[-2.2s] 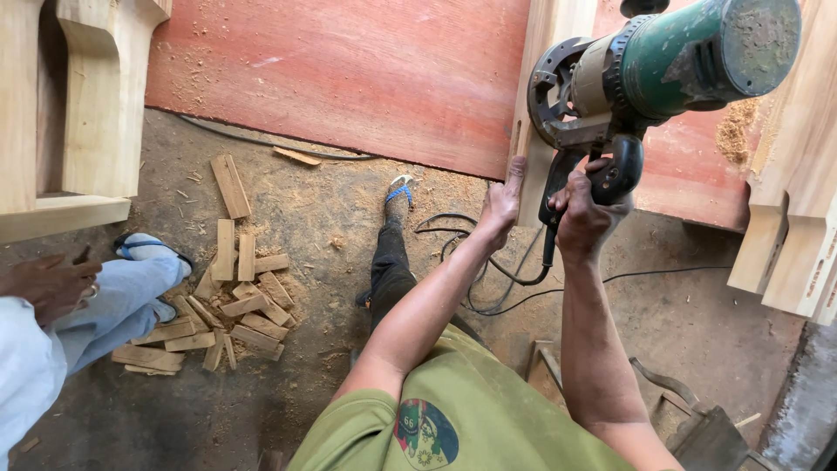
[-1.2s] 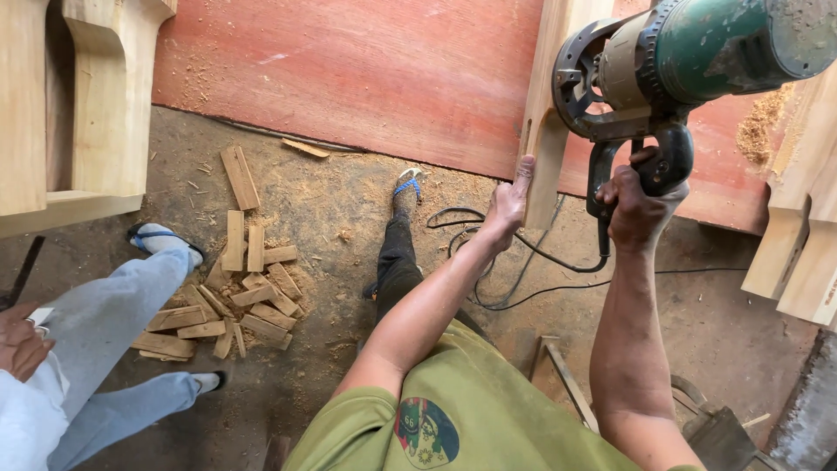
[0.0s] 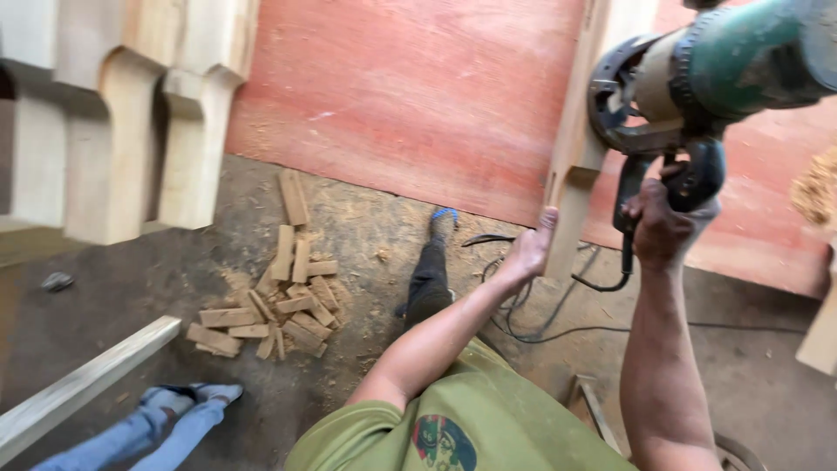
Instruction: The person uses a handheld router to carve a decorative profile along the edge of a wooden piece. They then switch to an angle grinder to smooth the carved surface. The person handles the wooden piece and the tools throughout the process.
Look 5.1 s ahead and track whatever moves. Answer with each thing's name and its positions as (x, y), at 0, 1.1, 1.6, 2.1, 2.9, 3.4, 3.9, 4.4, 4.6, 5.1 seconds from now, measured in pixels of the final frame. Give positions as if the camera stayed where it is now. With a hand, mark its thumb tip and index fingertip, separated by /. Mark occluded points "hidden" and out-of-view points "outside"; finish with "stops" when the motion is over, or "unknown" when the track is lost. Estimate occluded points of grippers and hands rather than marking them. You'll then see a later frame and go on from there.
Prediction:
green handheld router: (706, 81) outside outside outside outside outside outside outside outside outside
wooden leg with turned end: (583, 105) (595, 49) stops
left hand: (554, 202)/(556, 258) (481, 2)/outside (480, 5)/outside (480, 0)/outside outside outside outside outside outside outside
right hand: (647, 179)/(659, 177) (669, 84)/(677, 75) (678, 44)/(687, 34) outside outside outside outside outside outside outside

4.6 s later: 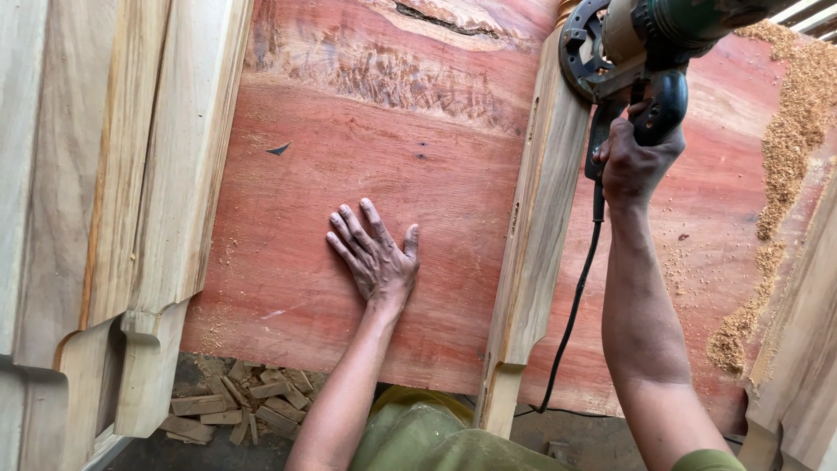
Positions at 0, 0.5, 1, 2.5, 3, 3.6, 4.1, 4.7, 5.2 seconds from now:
green handheld router: (662, 30) (652, 17) (759, 218) (759, 466) (754, 453) (742, 443) (745, 435) (747, 440) (745, 432)
wooden leg with turned end: (540, 209) (540, 209) (540, 209) (474, 245) (442, 243) (388, 215) (346, 228) (432, 180) (520, 181)
left hand: (419, 226)/(364, 203) (415, 225)/(363, 203) (418, 234)/(369, 214) outside/(505, 456) outside/(384, 425) (450, 254)/(400, 219) (402, 330)/(377, 279) (498, 261)/(558, 278) (555, 190)/(592, 211)
right hand: (617, 121)/(627, 111) (626, 82)/(636, 83) (695, 291)/(705, 293) outside outside outside outside outside outside

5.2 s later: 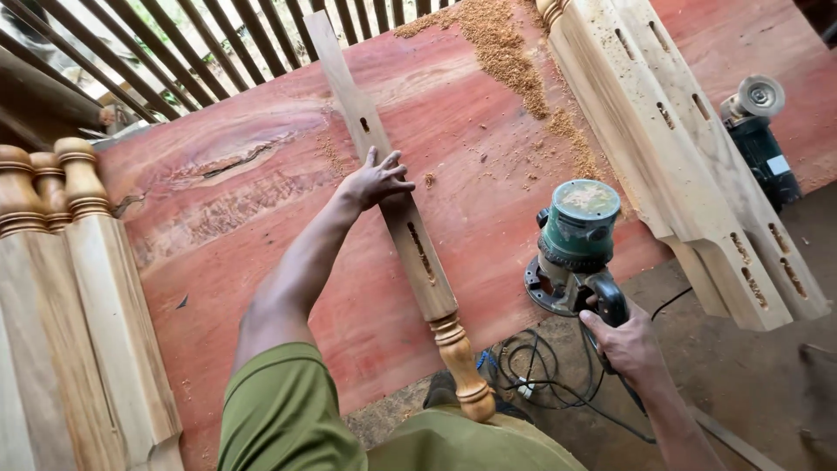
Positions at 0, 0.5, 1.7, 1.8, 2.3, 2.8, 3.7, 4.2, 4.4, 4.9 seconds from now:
green handheld router: (575, 246) (514, 205) (371, 94) (370, 97) (367, 102) (363, 106) (379, 141) (399, 178) (403, 188) (417, 220)
wooden leg with turned end: (398, 203) (391, 201) (372, 195) (372, 196) (372, 197) (370, 199) (375, 212) (387, 227) (389, 236) (389, 259)
left hand: (376, 193)/(410, 186) (407, 240)/(382, 228) (391, 244)/(375, 229) (390, 245)/(374, 230) (393, 246)/(375, 232) (392, 246)/(374, 232) (386, 247)/(374, 232) (384, 251)/(380, 233) (394, 268)/(384, 248) (443, 366)/(429, 352)
right hand: (584, 315)/(588, 306) (522, 276)/(527, 264) (392, 161)/(390, 154) (394, 158)/(394, 155) (387, 161)/(390, 158) (381, 166)/(383, 162) (392, 207)/(393, 203) (412, 243)/(415, 239) (416, 253)/(418, 250) (428, 281)/(430, 278)

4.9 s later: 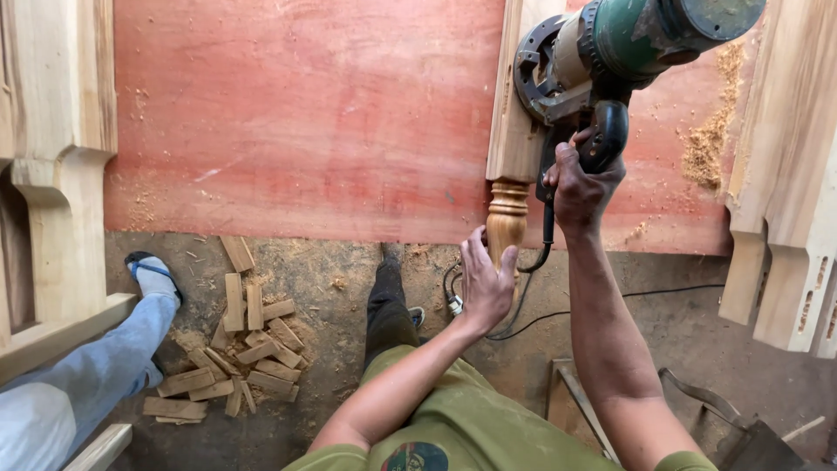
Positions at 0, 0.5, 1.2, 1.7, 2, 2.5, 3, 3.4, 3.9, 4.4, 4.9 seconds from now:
green handheld router: (620, 50) (611, 106) (605, 169) (602, 183) (603, 176) (607, 150) (610, 110) (615, 80) (616, 38) outside outside
wooden leg with turned end: (518, 92) (511, 118) (505, 141) (502, 143) (503, 140) (503, 125) (504, 112) (510, 92) (517, 74) (519, 70) (525, 60)
left hand: (513, 247)/(485, 227) (522, 251)/(503, 276) (513, 253)/(505, 274) (511, 250)/(505, 270) (508, 250)/(504, 269) (511, 251)/(505, 270) (516, 250)/(508, 268) (513, 246)/(504, 264) (518, 246)/(507, 261) (516, 245)/(505, 258) (513, 241)/(501, 252)
right hand: (562, 143)/(571, 138) (557, 191)/(567, 188) (550, 253)/(559, 250) (545, 267)/(555, 265) (548, 262)/(556, 261) (555, 239)/(562, 236) (559, 205)/(567, 202) (564, 181)/(573, 177) (570, 145)/(578, 140) (575, 109)/(584, 105) (583, 70)/(593, 69)

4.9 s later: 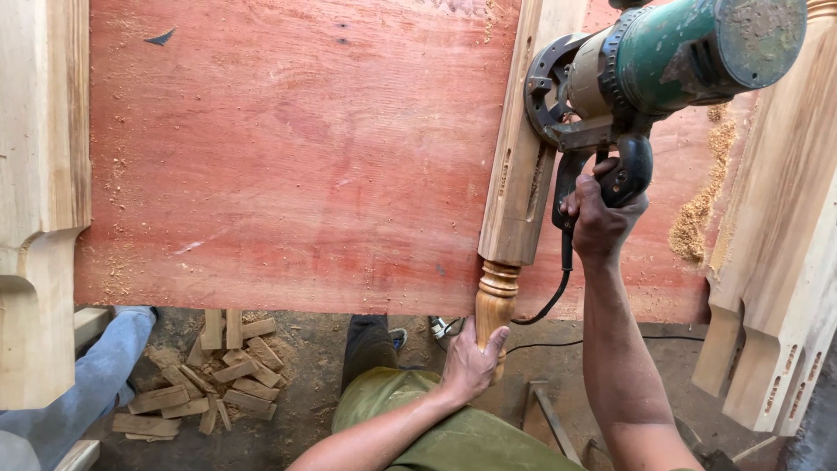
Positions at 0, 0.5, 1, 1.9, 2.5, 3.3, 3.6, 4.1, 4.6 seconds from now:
green handheld router: (641, 71) (646, 40) (650, 20) (636, 10) (631, 10) (631, 6) (647, 19) (730, 102) (730, 141)
wooden leg with turned end: (526, 141) (527, 133) (530, 125) (530, 125) (529, 126) (528, 123) (527, 120) (545, 100) (523, 92)
left hand: (504, 329)/(491, 327) (504, 325)/(494, 324) (504, 325)/(492, 322) (503, 326)/(490, 329) (502, 326)/(487, 328) (501, 327)/(486, 330) (500, 327)/(483, 325) (532, 361)/(491, 331) (429, 346)/(392, 336)
right hand: (584, 173)/(594, 175) (591, 139)/(602, 139) (598, 118)/(610, 111) (600, 84)/(616, 81) (605, 72)/(616, 67) (597, 67)/(610, 62) (589, 115)/(596, 120) (697, 208)/(713, 190) (758, 228)/(758, 202)

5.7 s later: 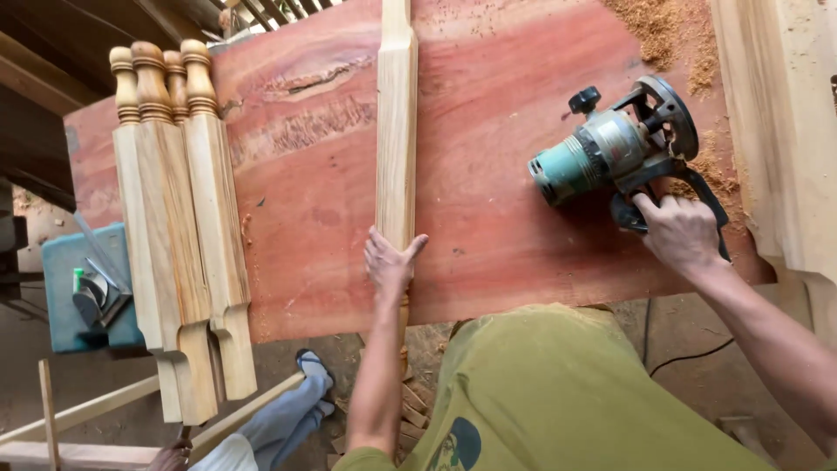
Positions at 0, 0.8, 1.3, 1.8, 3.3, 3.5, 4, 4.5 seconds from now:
wooden leg with turned end: (396, 170) (367, 165) (365, 163) (411, 207) (457, 274) (446, 280) stops
teal angle grinder: outside outside outside outside outside outside (535, 384) (467, 378)
left hand: (425, 237)/(369, 228) (381, 224)/(350, 226) (386, 188)/(346, 175) (399, 307)/(362, 268) (411, 313)/(413, 268) (415, 329)/(389, 290) (487, 454)/(512, 463) (387, 415)/(391, 384)
right hand: (626, 219)/(642, 197) (619, 237)/(655, 206) (623, 214)/(656, 187) outside outside outside/(632, 449) (537, 381)/(523, 373) (453, 375)/(462, 370)

